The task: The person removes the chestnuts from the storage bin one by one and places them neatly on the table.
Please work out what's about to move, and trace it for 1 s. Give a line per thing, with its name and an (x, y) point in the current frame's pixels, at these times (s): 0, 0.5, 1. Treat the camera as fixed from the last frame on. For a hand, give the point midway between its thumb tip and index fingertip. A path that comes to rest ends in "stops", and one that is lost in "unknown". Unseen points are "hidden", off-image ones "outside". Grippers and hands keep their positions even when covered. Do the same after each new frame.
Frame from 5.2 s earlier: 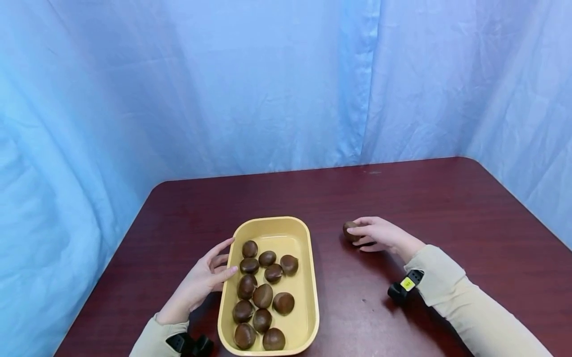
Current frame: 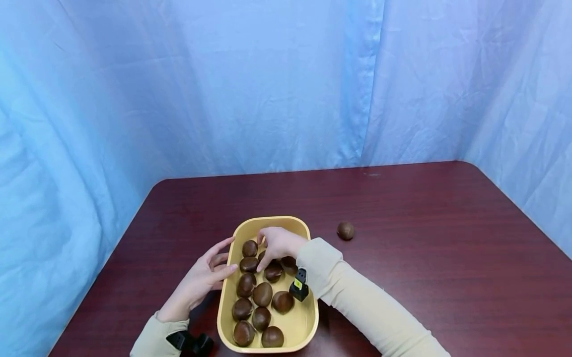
brown chestnut: (265, 257) (265, 252) (263, 242)

